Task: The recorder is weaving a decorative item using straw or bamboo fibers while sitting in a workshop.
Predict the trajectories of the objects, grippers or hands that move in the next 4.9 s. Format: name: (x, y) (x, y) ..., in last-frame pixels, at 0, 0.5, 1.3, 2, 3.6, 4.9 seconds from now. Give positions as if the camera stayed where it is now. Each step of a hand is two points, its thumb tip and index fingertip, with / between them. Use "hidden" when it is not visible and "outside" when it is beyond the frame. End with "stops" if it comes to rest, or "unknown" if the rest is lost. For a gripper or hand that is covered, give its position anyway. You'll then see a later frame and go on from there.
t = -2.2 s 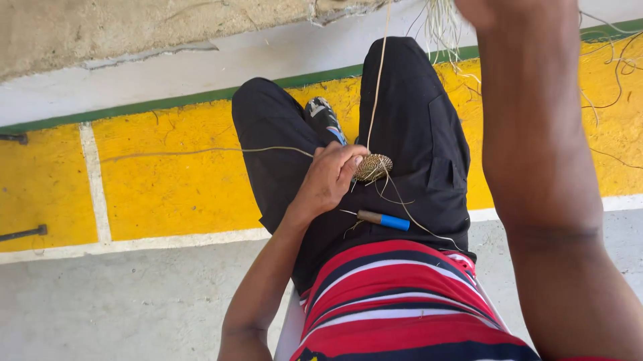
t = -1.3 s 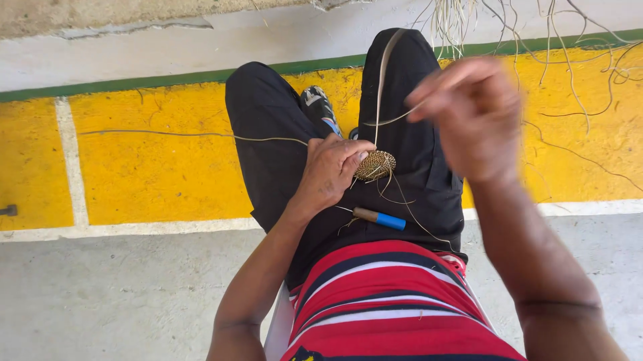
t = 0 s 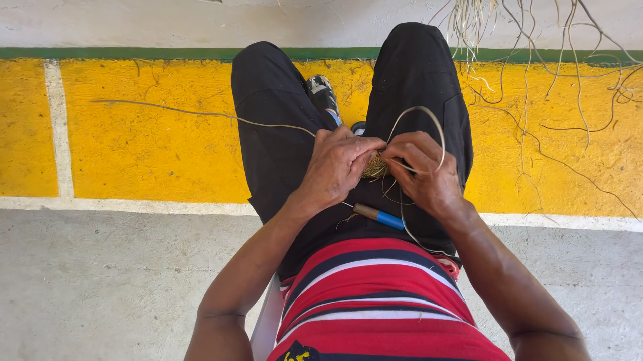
pale straw weaving strand: (427, 110) (447, 219) (406, 224) (436, 197) (400, 188) (361, 86)
left hand: (374, 155)/(382, 143) (368, 173)/(385, 153) (374, 182)/(360, 176) (369, 168)/(373, 159) (360, 159)/(373, 152) (353, 158)/(364, 155)
right hand: (385, 163)/(389, 154) (387, 170)/(388, 155) (384, 180)/(386, 174) (397, 150)/(388, 146) (382, 133)/(376, 118) (459, 24)/(439, 61)

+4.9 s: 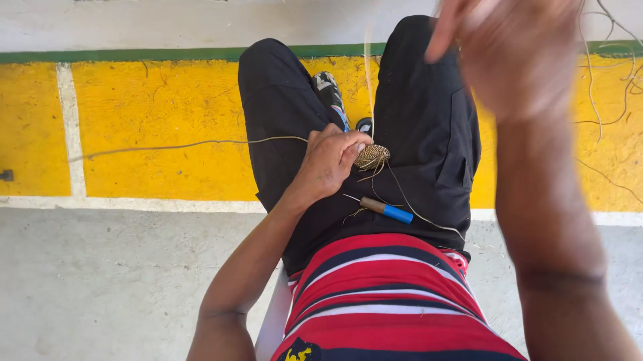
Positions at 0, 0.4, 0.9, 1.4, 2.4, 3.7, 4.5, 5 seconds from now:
small woven straw disc: (370, 156) (367, 151) (365, 152) (367, 155) (374, 162) (370, 159) (366, 158) (366, 169)
pale straw weaving strand: (369, 70) (403, 62) (404, 80) (403, 93) (408, 201) hidden (397, 82) (406, 200)
left hand: (359, 146)/(370, 143) (360, 140)/(372, 134) (362, 140)/(372, 133) (360, 148)/(371, 137) (370, 162)/(369, 156) (357, 154)/(364, 148) (360, 150)/(370, 138) (362, 180)/(361, 162)
right hand: (472, 1)/(449, 42) (385, 150)/(390, 144) (381, 154)/(383, 145) (381, 153)/(382, 145) (377, 154)/(373, 155) unknown

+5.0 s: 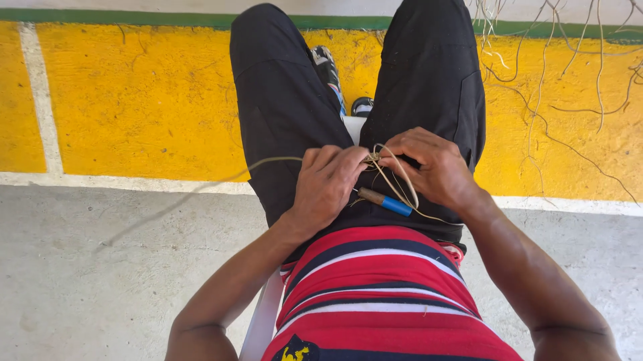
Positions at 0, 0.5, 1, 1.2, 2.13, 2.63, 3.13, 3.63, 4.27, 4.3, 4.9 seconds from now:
small woven straw disc: (370, 158) (370, 159) (378, 144) (377, 143) (369, 145) (366, 145) (364, 144) (380, 128) stops
pale straw weaving strand: (410, 193) (421, 190) (409, 107) (394, 138) (394, 54) (403, 68) (387, 178) (373, 93) (366, 87) (364, 91) (428, 12)
left hand: (365, 170)/(367, 152) (366, 165)/(360, 155) (371, 140)/(372, 134) (369, 138)/(371, 133) (359, 135)/(366, 128) (360, 133)/(368, 126) (359, 130)/(371, 120) (370, 124)/(383, 113) (369, 127)/(380, 116) (369, 126)/(380, 116) (363, 117)/(373, 110)
right hand: (383, 166)/(386, 155) (394, 146)/(387, 142) (383, 52)/(374, 52) (373, 108)/(363, 108) (458, 7)/outside (383, 143)/(388, 134) (383, 137)/(381, 126) (391, 23)/(385, 26) outside outside (458, 25)/(443, 22)

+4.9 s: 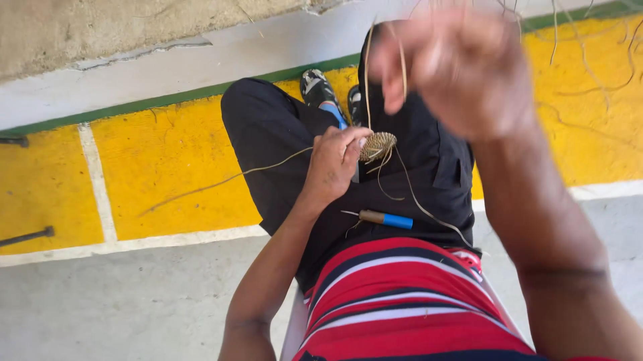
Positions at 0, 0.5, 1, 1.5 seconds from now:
pale straw weaving strand: (369, 50) (389, 73) (397, 108) (391, 167)
left hand: (361, 139)/(369, 132) (359, 138)/(370, 127) (362, 142)/(372, 129) (368, 151)/(379, 139)
right hand: (394, 53)/(384, 53) (382, 142)/(382, 136) (380, 139)/(378, 135) (372, 116)/(368, 114)

